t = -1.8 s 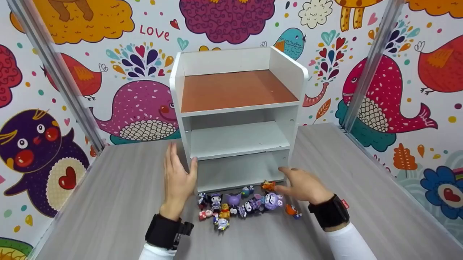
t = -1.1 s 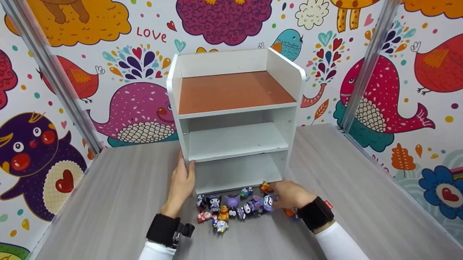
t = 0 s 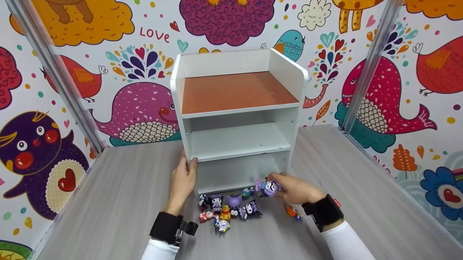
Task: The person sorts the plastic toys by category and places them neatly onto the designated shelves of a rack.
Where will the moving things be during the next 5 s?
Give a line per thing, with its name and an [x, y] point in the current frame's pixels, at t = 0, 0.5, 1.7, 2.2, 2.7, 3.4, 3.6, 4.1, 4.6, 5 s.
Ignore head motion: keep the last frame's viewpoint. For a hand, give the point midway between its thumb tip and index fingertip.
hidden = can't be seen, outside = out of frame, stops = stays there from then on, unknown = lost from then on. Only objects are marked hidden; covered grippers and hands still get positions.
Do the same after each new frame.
large purple figurine with bunny ears: [269, 188] [268, 186] [269, 184] [269, 180] [269, 179] [271, 174] [274, 169] [284, 120] [285, 88] [282, 86]
right hand: [271, 191] [269, 189] [270, 189] [270, 186] [267, 181] [269, 181] [272, 177] [282, 127] [283, 92] [281, 88]

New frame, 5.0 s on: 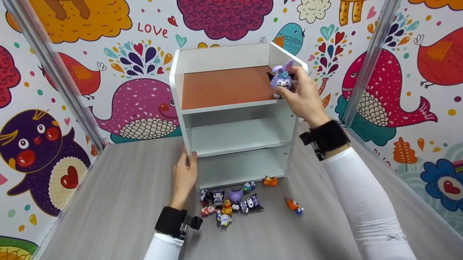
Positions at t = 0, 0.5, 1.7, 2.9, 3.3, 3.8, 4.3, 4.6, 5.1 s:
right hand: [280, 83] [278, 81] [279, 80] [291, 97] [262, 158] [249, 195] [249, 208] [250, 208] [250, 211]

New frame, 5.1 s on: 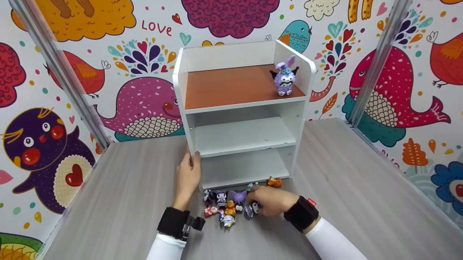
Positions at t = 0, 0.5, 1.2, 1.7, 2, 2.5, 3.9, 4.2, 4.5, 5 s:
black-eared figurine with striped purple bow: [252, 209] [254, 202] [255, 192] [254, 185] [258, 163] [261, 105] [254, 86] stops
right hand: [253, 213] [253, 208] [251, 199] [252, 190] [255, 166] [261, 107] [256, 85] [256, 84] [256, 84] [261, 82]

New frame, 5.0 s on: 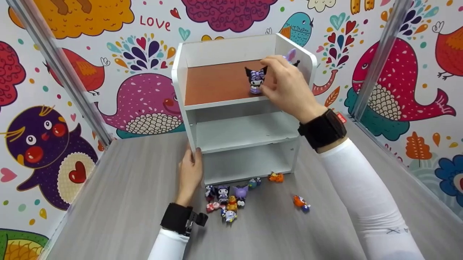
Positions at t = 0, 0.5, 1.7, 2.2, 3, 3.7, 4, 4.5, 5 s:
small figurine with purple pointed ears: [241, 194] [241, 194] [241, 194] [241, 194] [242, 196] [239, 184] [241, 179] [244, 153] [239, 95]
right hand: [261, 77] [269, 96] [243, 189] [242, 197] [245, 202] [236, 187] [238, 185] [243, 157] [239, 100]

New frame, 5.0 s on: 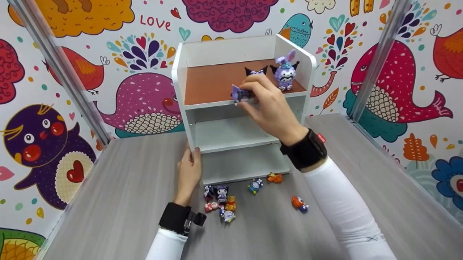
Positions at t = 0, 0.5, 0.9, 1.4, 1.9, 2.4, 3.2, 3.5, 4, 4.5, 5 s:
small figurine with purple pointed ears: [239, 95] [234, 88] [231, 88] [230, 87] [229, 87] [233, 87] stops
right hand: [239, 100] [233, 91] [231, 92] [230, 90] [230, 90] [235, 92] [235, 162] [224, 184] [222, 197] [222, 199] [222, 201]

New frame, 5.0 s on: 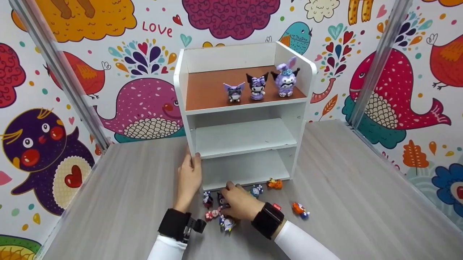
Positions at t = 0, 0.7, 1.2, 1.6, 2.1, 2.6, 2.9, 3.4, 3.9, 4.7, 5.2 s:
black-eared figurine in purple dress: [222, 201] [221, 200] [224, 196] [226, 191] [225, 183] [232, 170] [234, 143] [224, 85] [211, 86] [210, 92] [210, 92]
right hand: [222, 207] [219, 205] [218, 199] [221, 200] [217, 185] [226, 172] [230, 146] [223, 88] [209, 88] [209, 93] [208, 92]

